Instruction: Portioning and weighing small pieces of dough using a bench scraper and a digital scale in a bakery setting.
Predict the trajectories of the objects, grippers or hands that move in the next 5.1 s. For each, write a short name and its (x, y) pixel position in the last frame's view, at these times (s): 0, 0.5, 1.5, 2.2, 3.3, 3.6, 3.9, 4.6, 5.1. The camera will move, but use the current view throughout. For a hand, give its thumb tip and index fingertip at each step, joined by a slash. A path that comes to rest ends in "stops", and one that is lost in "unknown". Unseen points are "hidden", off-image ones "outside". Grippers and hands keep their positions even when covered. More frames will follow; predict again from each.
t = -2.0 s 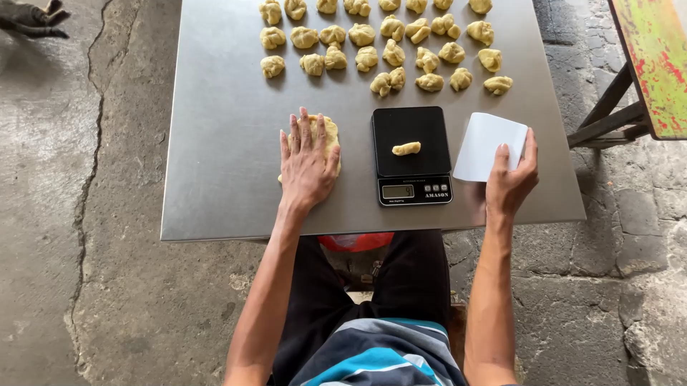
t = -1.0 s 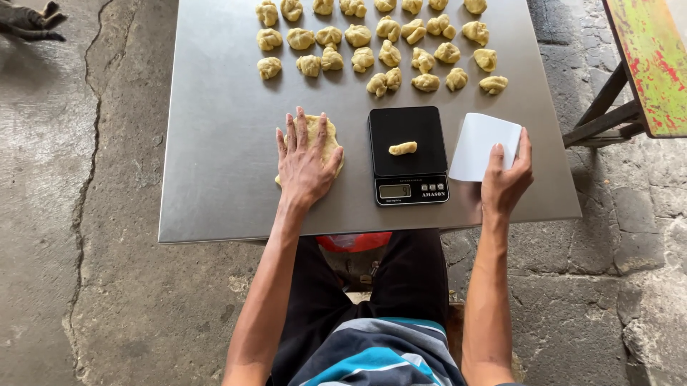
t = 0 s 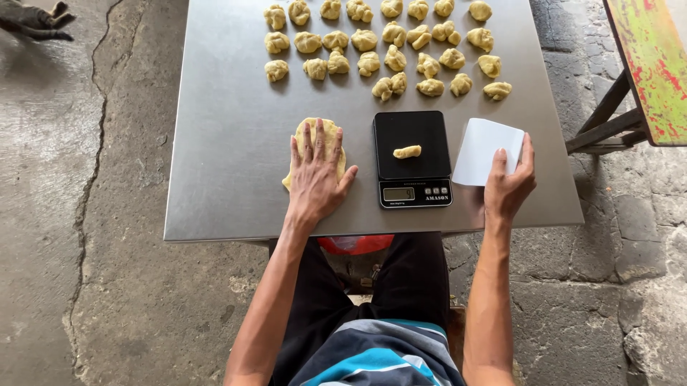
white plastic bench scraper: (487, 152) (491, 148) (370, 148) (303, 168) (290, 166) (247, 172) (230, 165) (533, 138) (519, 137)
left hand: (357, 167)/(340, 130) (320, 164)/(295, 137) (348, 212)/(329, 181) (340, 218)/(321, 191) (340, 214)/(321, 184) (341, 220)/(326, 193) (340, 219)/(327, 195) (312, 195)/(305, 173) (315, 201)/(310, 194)
right hand: (506, 150)/(527, 134) (496, 143)/(528, 133) (380, 152)/(376, 119) (313, 168)/(287, 150) (303, 170)/(278, 152) (258, 168)/(233, 159) (240, 169)/(214, 149) (550, 145)/(566, 134) (534, 137)/(552, 130)

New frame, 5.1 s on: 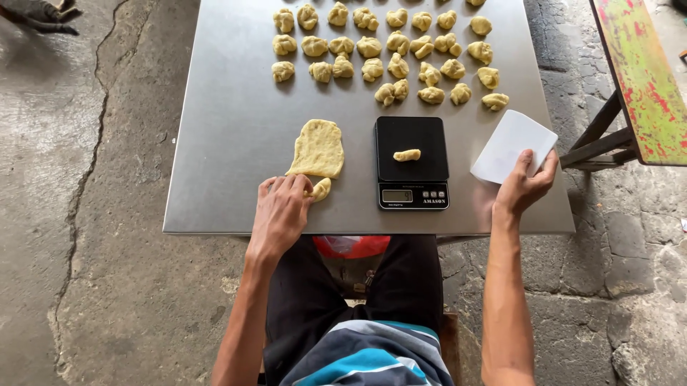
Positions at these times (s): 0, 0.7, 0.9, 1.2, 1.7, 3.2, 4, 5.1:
white plastic bench scraper: (513, 148) (511, 149) (509, 149) (508, 149) (506, 150) (506, 151) (501, 152) (500, 154)
long dough strip: (317, 191) (310, 195) (310, 197) (312, 196) (380, 155) (411, 134) (411, 134) (416, 136)
left hand: (313, 201)/(309, 194) (309, 189)/(299, 188) (310, 191)/(304, 205) (317, 191)/(307, 197) (389, 155)/(385, 141) (377, 126)/(383, 122) (340, 143)/(348, 134) (417, 145)/(418, 123)
right hand: (527, 148)/(545, 142) (526, 149)/(538, 142) (526, 149)/(537, 142) (525, 150)/(536, 142) (524, 150)/(533, 142) (524, 149)/(534, 141) (516, 148)/(524, 142) (517, 149)/(525, 143)

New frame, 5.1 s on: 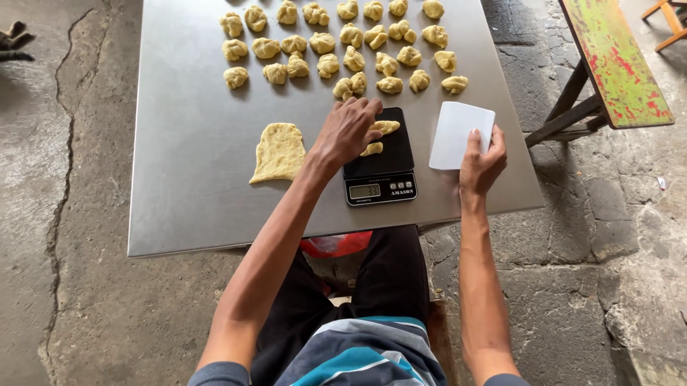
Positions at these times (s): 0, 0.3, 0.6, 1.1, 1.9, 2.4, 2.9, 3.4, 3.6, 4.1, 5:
white plastic bench scraper: (462, 136) (461, 135) (461, 137) (464, 137) (337, 196) (317, 184) (318, 144) (478, 141) (465, 141) stops
long dough strip: (378, 128) (377, 126) (339, 144) (325, 186) (314, 186) (311, 185) (308, 187) (355, 157) (381, 137) (379, 131) (379, 131)
left hand: (379, 136)/(377, 114) (376, 131)/(377, 122) (341, 149)/(341, 137) (323, 189)/(336, 180) (318, 186)/(321, 183) (318, 186)/(319, 181) (308, 188)/(313, 182) (362, 156)/(368, 146) (386, 134)/(392, 127) (366, 124)/(377, 115) (326, 145)/(336, 134)
right hand: (477, 129)/(485, 122) (476, 130)/(484, 122) (476, 131)/(484, 123) (464, 133)/(495, 118) (338, 202)/(341, 169) (321, 199)/(308, 170) (318, 145)/(327, 104) (478, 142)/(515, 129) (471, 141)/(505, 124) (471, 141)/(503, 125) (468, 141)/(497, 126)

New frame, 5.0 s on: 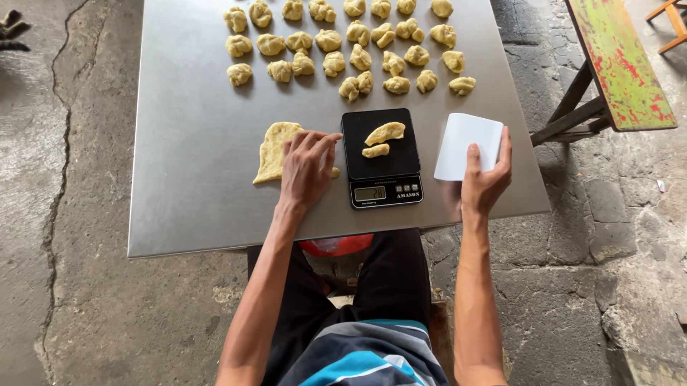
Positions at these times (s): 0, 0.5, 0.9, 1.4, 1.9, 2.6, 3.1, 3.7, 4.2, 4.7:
white plastic bench scraper: (468, 148) (468, 148) (468, 148) (466, 150) (467, 149) (354, 212) (298, 190) (469, 126) (458, 129) (457, 130)
long dough strip: (384, 133) (389, 131) (372, 133) (312, 185) (316, 189) (304, 200) (294, 207) (295, 211) (381, 148) (382, 137)
left hand: (331, 146)/(341, 135) (389, 135)/(382, 125) (371, 134)/(361, 118) (318, 214)/(323, 191) (319, 196)/(314, 190) (304, 206)/(305, 196) (303, 207)/(304, 201) (300, 214)/(294, 199) (388, 145)/(379, 124) (382, 139)/(383, 136)
right hand: (475, 145)/(505, 129) (476, 145)/(504, 129) (475, 145)/(504, 129) (472, 149)/(502, 132) (474, 148)/(503, 132) (357, 211)/(371, 175) (314, 205)/(288, 177) (476, 123)/(513, 103) (469, 124)/(491, 107) (468, 124)/(488, 108)

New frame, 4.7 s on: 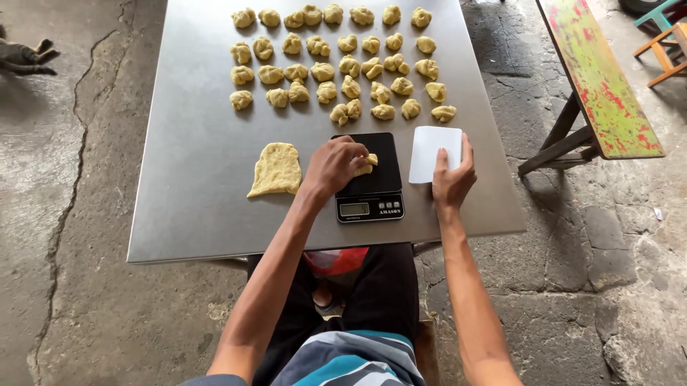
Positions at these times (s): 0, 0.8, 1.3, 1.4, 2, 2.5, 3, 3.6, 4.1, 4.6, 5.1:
white plastic bench scraper: (436, 154) (435, 154) (433, 155) (432, 156) (430, 158) (431, 156) (432, 156) (392, 216) (329, 243) (313, 215) (316, 187)
long dough strip: (366, 159) (362, 163) (362, 163) (362, 163) (362, 163) (367, 164) (327, 212) (314, 224) stops
left hand: (365, 161)/(366, 158) (307, 210)/(324, 189) (324, 213)/(326, 188) (329, 214)/(330, 188) (341, 178)/(347, 159) (365, 173)/(361, 162) (330, 222)/(333, 205) (324, 246)/(321, 219) (322, 247)/(319, 220) (323, 245)/(318, 218) (317, 243)/(320, 225)
right hand: (445, 149)/(464, 135) (444, 149)/(461, 134) (441, 152)/(458, 136) (441, 151)/(459, 137) (441, 151)/(456, 137) (441, 150)/(456, 135) (441, 151)/(457, 135) (387, 220)/(427, 194) (331, 253)/(336, 225) (318, 229)/(310, 198) (316, 195)/(320, 160)

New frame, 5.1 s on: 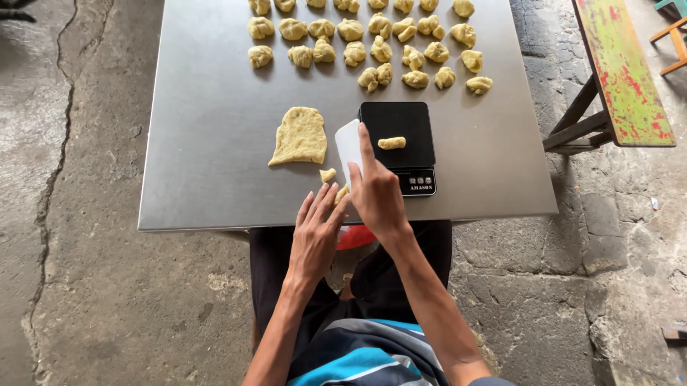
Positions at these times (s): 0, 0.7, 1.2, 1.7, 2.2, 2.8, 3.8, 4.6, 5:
white plastic bench scraper: (351, 153) (489, 138) (475, 138) stops
short dough roll: (392, 143) (392, 143) (392, 143) (392, 143) (392, 143) (392, 143) (395, 144) (376, 110) (347, 72)
long dough strip: (340, 195) (342, 203) (397, 146) (394, 146) (394, 148) (394, 148) (394, 150) (376, 116) (347, 77)
left hand: (346, 215)/(349, 196) (344, 211)/(351, 199) (403, 154)/(408, 127) (399, 144)/(392, 133) (349, 155)/(356, 144) (351, 182)/(350, 160) (390, 154)/(391, 140) (375, 121)/(380, 95) (342, 76)/(349, 56)
right hand: (350, 163)/(359, 124) (488, 139)/(526, 127) (479, 135)/(510, 121) stops

